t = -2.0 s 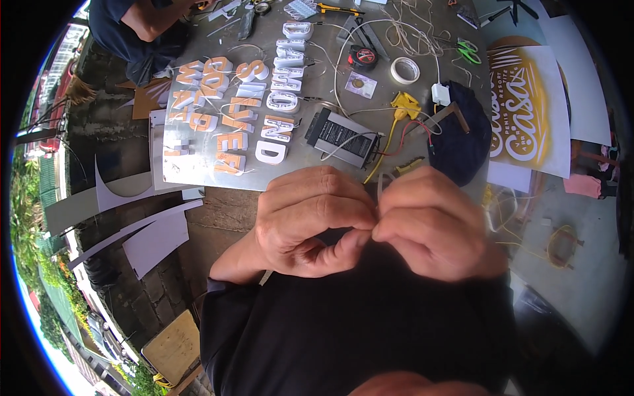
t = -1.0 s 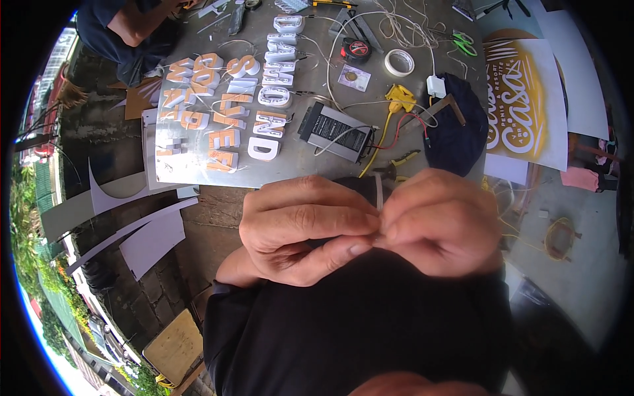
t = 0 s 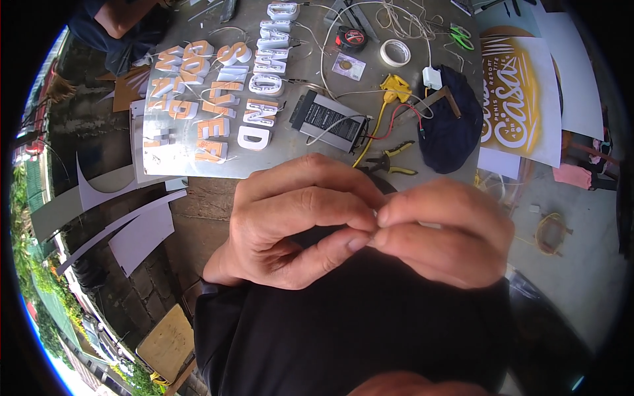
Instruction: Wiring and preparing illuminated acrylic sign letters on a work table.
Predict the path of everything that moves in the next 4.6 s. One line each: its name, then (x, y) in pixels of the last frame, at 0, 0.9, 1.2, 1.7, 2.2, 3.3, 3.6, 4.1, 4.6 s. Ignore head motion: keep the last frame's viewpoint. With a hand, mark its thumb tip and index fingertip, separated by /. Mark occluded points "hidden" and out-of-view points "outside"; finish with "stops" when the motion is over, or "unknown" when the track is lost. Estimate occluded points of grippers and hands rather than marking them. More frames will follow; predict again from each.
short clear-insulated wire: (377, 215) (377, 262) (372, 261) (366, 250) (379, 249) (368, 247) (369, 240) (368, 248) (363, 265)
left hand: (372, 239)/(364, 218) (360, 247)/(355, 230) (339, 234)/(339, 223) (345, 221)/(346, 210) (364, 227)/(353, 211) (365, 225)/(362, 219) (368, 225)/(362, 218) (361, 220)/(369, 213) (359, 235)/(366, 234)
right hand: (387, 236)/(389, 224) (368, 247)/(375, 237) (358, 232)/(365, 227) (358, 222)/(364, 211) (362, 226)/(370, 210) (380, 219)/(388, 216) (386, 221)/(392, 215) (382, 224)/(391, 219) (378, 243)/(386, 237)

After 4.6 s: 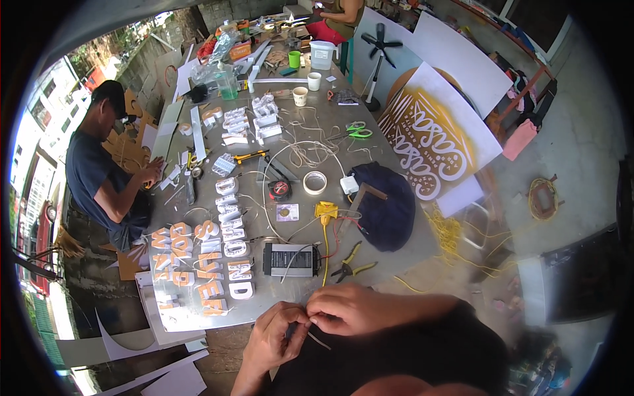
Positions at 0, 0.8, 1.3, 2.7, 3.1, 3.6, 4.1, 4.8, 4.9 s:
short clear-insulated wire: (314, 337) (357, 330) (375, 318) (424, 255) (422, 264) (382, 270) (307, 255) (279, 278) (281, 277)
left hand: (309, 321)/(304, 317) (340, 319)/(339, 316) (354, 309)/(364, 303) (408, 258)/(403, 248) (397, 265)/(396, 256) (351, 274)/(359, 275) (324, 265)/(324, 264) (311, 288)/(307, 288) (307, 287)/(305, 286)
right hand: (316, 320)/(315, 313) (358, 319)/(356, 311) (375, 307)/(373, 299) (406, 254)/(410, 239) (402, 260)/(405, 249) (381, 272)/(373, 259) (360, 211)/(362, 204) (361, 134)/(357, 130) (360, 132)/(357, 129)

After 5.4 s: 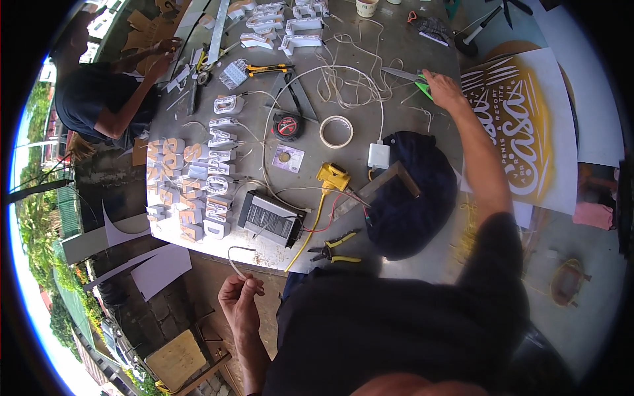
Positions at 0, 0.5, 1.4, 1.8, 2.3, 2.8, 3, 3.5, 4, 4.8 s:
short clear-insulated wire: (231, 260) (212, 264) (158, 316) (154, 313) (157, 310) (162, 305) (162, 305) (162, 302) stops
green-handled scissors: (416, 78) (460, 157) (305, 352) (293, 353) (294, 351) (304, 346) (306, 341) (308, 339) stops
left hand: (251, 281)/(248, 278) (228, 272)/(225, 267) (185, 335)/(175, 328) (180, 333)/(172, 328) (186, 331)/(175, 326) (192, 327)/(181, 322) (193, 328)/(182, 322) (191, 324)/(183, 318) (192, 321)/(181, 313) (192, 319)/(182, 309)
right hand: (437, 88)/(428, 73) (452, 177)/(454, 147) (326, 392)/(316, 336) (315, 388)/(303, 337) (319, 388)/(306, 337) (321, 375)/(314, 330) (323, 372)/(315, 328) (323, 367)/(314, 324) (322, 364)/(313, 321) (326, 361)/(316, 321)

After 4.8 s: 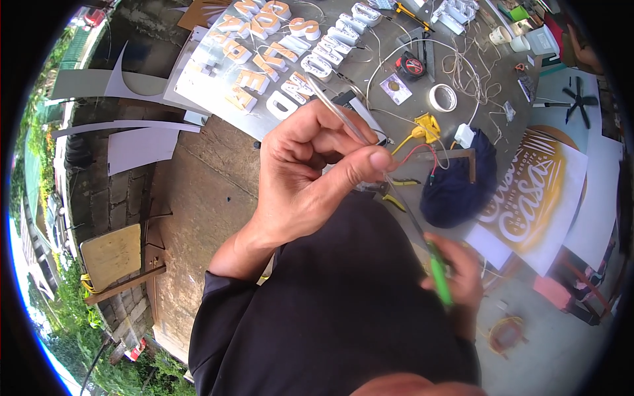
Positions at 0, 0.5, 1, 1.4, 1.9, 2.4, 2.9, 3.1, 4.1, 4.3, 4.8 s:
short clear-insulated wire: (325, 99) (316, 102) (399, 147) (423, 168) (407, 167) (423, 166) (352, 133) (343, 124) (303, 56) (301, 56) (306, 60)
green-handled scissors: (429, 246) (441, 242) (458, 188) (453, 148) (389, 186) (410, 186) (449, 249) (440, 258) (414, 251) (416, 249) (421, 246)
left hand: (380, 154)/(365, 132) (358, 146)/(347, 118) (395, 200)/(400, 183) (388, 214)/(394, 203) (383, 180)/(393, 175) (392, 184)/(402, 179) (405, 188)/(401, 174) (407, 179)/(402, 167) (361, 123)/(359, 100) (365, 120)/(358, 97) (369, 120)/(360, 102)
right hand: (414, 286)/(428, 234) (426, 304)/(438, 235) (433, 231)/(450, 179) (424, 187)/(441, 147) (401, 209)/(414, 171) (412, 204)/(434, 172) (431, 296)/(440, 229) (424, 306)/(436, 243) (383, 299)/(413, 235) (384, 295)/(415, 234) (390, 288)/(421, 228)

